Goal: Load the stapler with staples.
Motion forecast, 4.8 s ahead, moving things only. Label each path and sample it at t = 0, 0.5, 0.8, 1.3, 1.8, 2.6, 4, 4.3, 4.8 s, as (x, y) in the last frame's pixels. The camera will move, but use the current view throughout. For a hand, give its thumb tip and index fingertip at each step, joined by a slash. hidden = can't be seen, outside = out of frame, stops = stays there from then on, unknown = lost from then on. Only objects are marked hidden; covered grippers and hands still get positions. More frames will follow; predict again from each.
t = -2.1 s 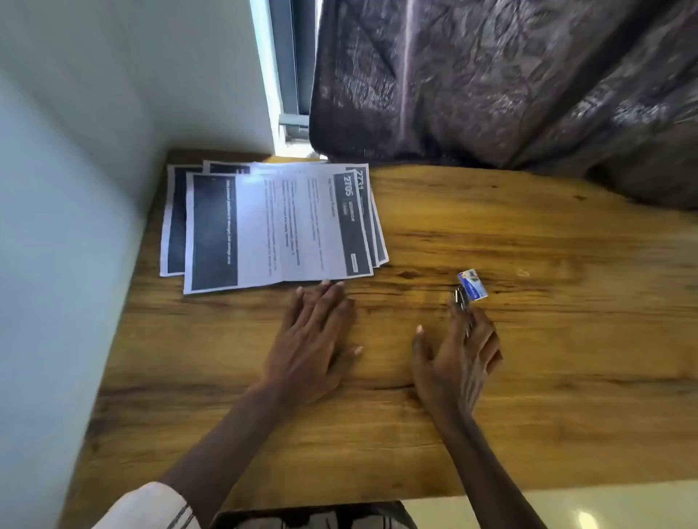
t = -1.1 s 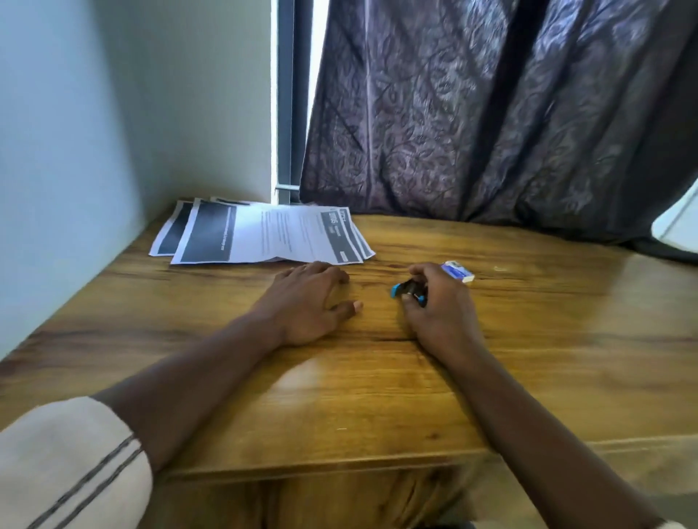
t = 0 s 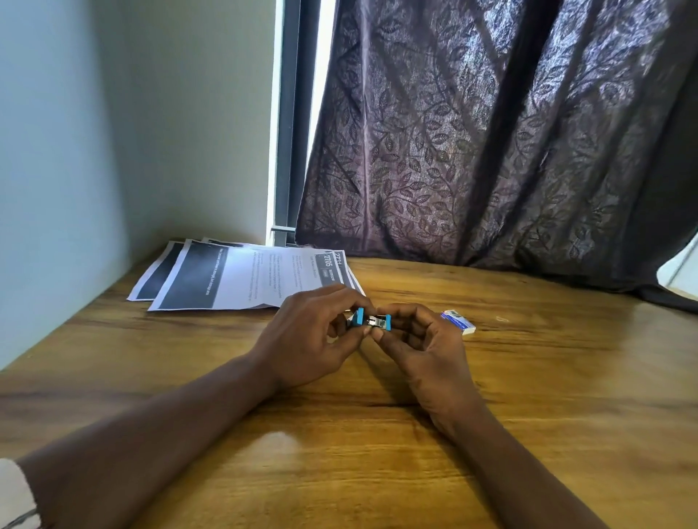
small metal stapler with blue tips: (371, 321) (368, 319) (370, 315) (375, 302) (342, 296) (369, 317) (333, 321) stops
left hand: (370, 329)/(375, 308) (376, 335)/(368, 314) (378, 333)/(373, 309) (317, 284)/(325, 277) (323, 288)/(326, 279) (331, 292)/(332, 291) (306, 271)/(307, 269) (305, 279)/(293, 262) (321, 304)/(325, 292)
right hand: (373, 334)/(379, 310) (372, 333)/(373, 309) (375, 329)/(375, 304) (422, 324)/(421, 309) (347, 263)/(344, 292) (333, 285)/(334, 292) (334, 319)/(326, 308) (332, 317)/(325, 315) (335, 316)/(331, 314)

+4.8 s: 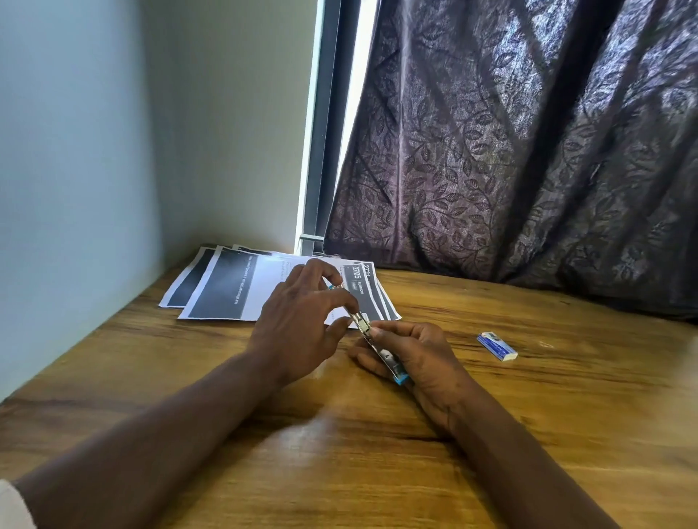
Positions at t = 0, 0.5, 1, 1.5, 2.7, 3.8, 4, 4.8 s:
small metal stapler with blue tips: (371, 338) (373, 333) (380, 335) (449, 345) (426, 379) stops
blue and white staple box: (497, 346) (497, 346) (497, 346) hidden hidden (366, 294) (368, 303) (377, 307)
short strip of staples: hidden hidden (361, 317) hidden hidden (366, 365) stops
left hand: (354, 320)/(358, 307) (366, 327)/(369, 313) (360, 313)/(359, 316) (374, 355)/(380, 358) (407, 386)/(414, 360) (346, 293)/(355, 278) (349, 297)/(358, 284) (346, 295)/(360, 288)
right hand: (369, 334)/(364, 331) (369, 334)/(367, 326) (378, 329)/(378, 327) (452, 346)/(453, 333) (476, 338)/(470, 335) (387, 306)/(371, 279) (384, 309)/(372, 289) (391, 308)/(384, 296)

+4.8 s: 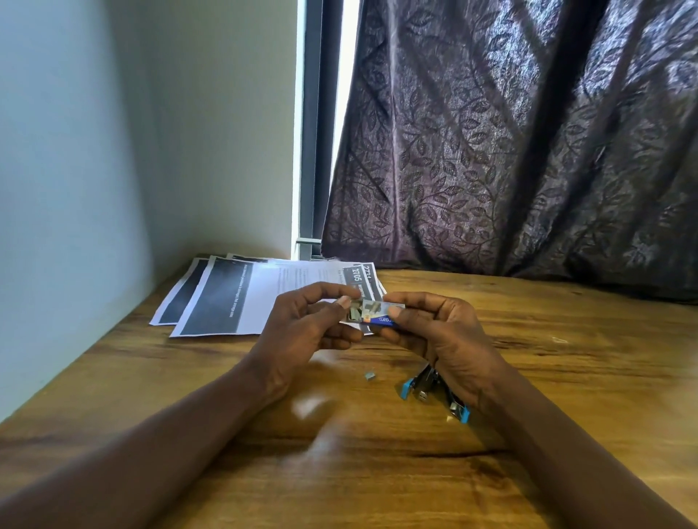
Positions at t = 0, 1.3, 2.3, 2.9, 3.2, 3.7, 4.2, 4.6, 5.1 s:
blue and white staple box: (378, 313) (382, 317) (396, 312) (404, 308) (402, 308) (398, 308) (386, 318) stops
short strip of staples: (370, 375) (370, 375) (370, 375) (370, 375) (370, 375) (361, 312) (356, 314) hidden hidden
short strip of staples: hidden hidden (346, 312) (348, 334) (348, 344) (350, 363) stops
left hand: (345, 303)/(359, 294) (352, 320)/(352, 309) (341, 308)/(341, 309) (361, 362)/(360, 342) (371, 373)/(379, 351) (353, 313)/(361, 310) (348, 310)/(356, 307) (352, 320)/(361, 312) (347, 319)/(350, 315)
right hand: (393, 314)/(386, 301) (391, 321)/(384, 302) (406, 312)/(399, 302) (414, 308)/(409, 297) (411, 309)/(407, 297) (406, 309)/(404, 295) (391, 319)/(389, 299) (389, 322)/(386, 300) (391, 323)/(383, 301)

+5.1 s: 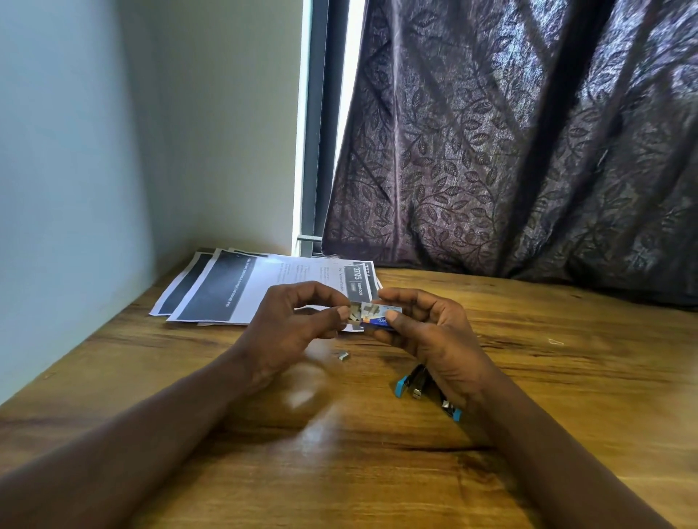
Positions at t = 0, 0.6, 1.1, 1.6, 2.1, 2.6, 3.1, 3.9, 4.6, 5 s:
small metal stapler with blue tips: (424, 387) (424, 387) (424, 387) (424, 387) (424, 387) (425, 381) (423, 361) (433, 362) (435, 370) (423, 363)
blue and white staple box: (377, 315) (374, 316) (375, 315) (438, 301) (450, 328) stops
left hand: (343, 313)/(346, 309) (350, 318)/(350, 305) (353, 324)/(356, 307) (363, 339)/(368, 327) (358, 360)/(373, 336) (347, 362)/(365, 346) (348, 337)/(363, 332) (370, 329)/(395, 298) (365, 331)/(388, 306) (357, 332)/(365, 314)
right hand: (386, 317)/(379, 296) (383, 320)/(376, 302) (384, 321)/(375, 298) (441, 302)/(450, 289) (456, 308)/(469, 305) (429, 385)/(409, 358) (405, 344)/(402, 332) (397, 308)/(384, 322) (408, 333)/(393, 339) (403, 322)/(383, 326)

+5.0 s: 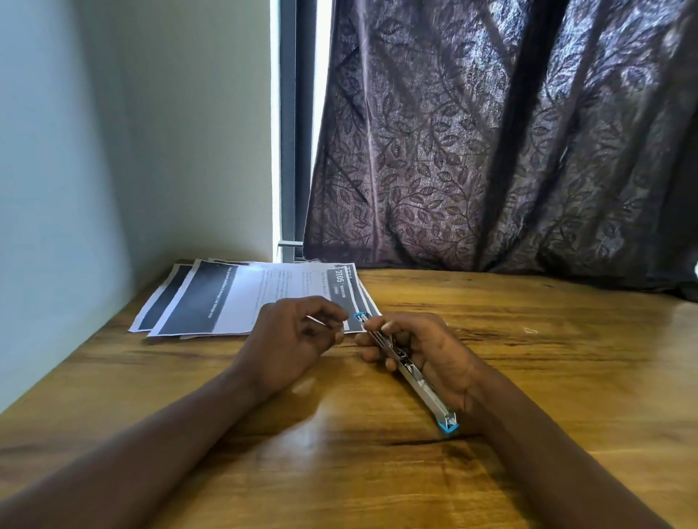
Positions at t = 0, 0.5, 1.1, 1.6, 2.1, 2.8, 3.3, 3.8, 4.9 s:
small metal stapler with blue tips: (401, 362) (393, 362) (356, 372) (356, 380) (353, 384) (358, 378) (352, 380) (350, 378) (356, 378)
left hand: (339, 336)/(346, 317) (346, 330)/(353, 315) (337, 318)/(340, 318) (341, 328)/(341, 329) (344, 334)/(342, 335) (352, 344)/(348, 330) (350, 344)/(332, 305) (334, 331)/(328, 314) (325, 317)/(325, 314)
right hand: (383, 323)/(364, 328) (386, 339)/(356, 334) (345, 366)/(331, 317) (338, 367)/(331, 320) (336, 371)/(331, 321) (345, 363)/(329, 323) (345, 377)/(330, 309) (343, 384)/(332, 311) (340, 358)/(331, 329)

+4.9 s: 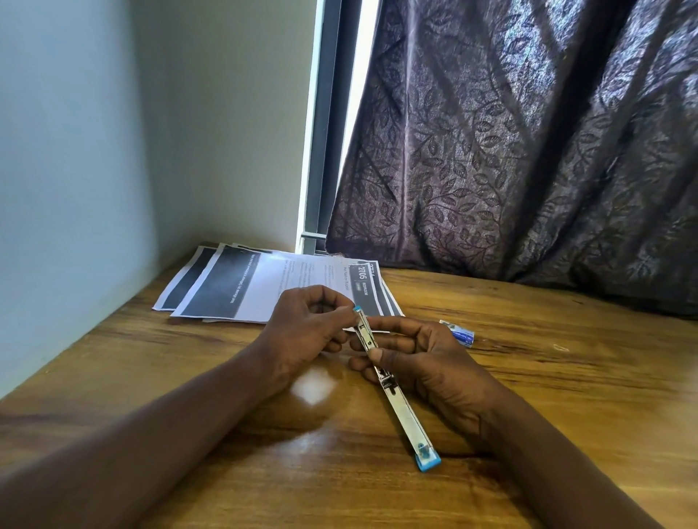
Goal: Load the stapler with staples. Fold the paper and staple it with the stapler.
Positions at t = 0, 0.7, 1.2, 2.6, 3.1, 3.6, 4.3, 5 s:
small metal stapler with blue tips: (388, 382) (357, 309) (376, 308) (385, 326) (386, 328) (452, 319) (507, 366) (510, 373)
left hand: (354, 314)/(353, 310) (349, 299)/(334, 287) (363, 334)/(377, 293) (368, 347)/(373, 310) (368, 348)/(374, 312) (385, 339)/(377, 302) (373, 349)/(359, 295) (333, 337)/(303, 291)
right hand: (369, 358)/(359, 327) (393, 339)/(379, 315) (384, 335)/(385, 307) (393, 341)/(395, 312) (397, 341)/(397, 313) (452, 334)/(463, 321) (471, 340)/(494, 339) (359, 317)/(396, 294)

